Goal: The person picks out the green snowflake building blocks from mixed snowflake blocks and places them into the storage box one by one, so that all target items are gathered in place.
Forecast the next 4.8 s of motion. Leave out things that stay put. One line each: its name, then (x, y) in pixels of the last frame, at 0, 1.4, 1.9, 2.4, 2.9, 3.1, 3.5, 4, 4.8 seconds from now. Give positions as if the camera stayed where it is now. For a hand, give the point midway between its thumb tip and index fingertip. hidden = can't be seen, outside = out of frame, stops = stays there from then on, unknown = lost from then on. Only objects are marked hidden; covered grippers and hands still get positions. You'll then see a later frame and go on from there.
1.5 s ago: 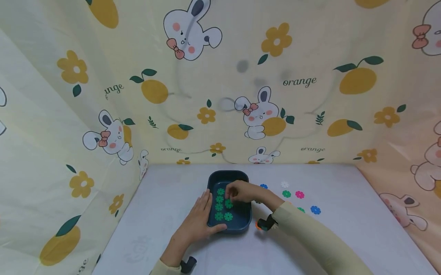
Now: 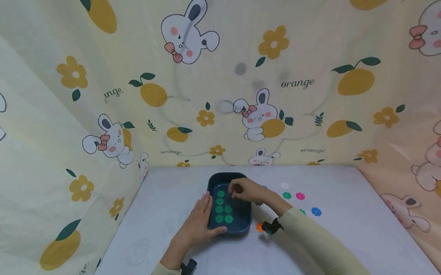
green snowflake block: (287, 195) (286, 195) (285, 194) (272, 193) (254, 186) (247, 186) (236, 189) (229, 195) (227, 200)
right hand: (236, 195) (291, 196) (289, 195) (277, 189) (259, 183) (252, 183) (241, 187) (234, 191) (231, 196)

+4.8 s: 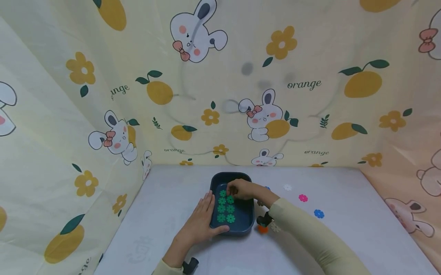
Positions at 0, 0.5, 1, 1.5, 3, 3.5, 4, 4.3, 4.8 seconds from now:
green snowflake block: (303, 215) (303, 215) (303, 215) (303, 215) (299, 211) (274, 196) (249, 187) (238, 187) (233, 191)
right hand: (234, 196) (235, 196) (242, 192) (270, 191) (303, 211) (279, 193) (255, 185) (244, 185) (238, 188)

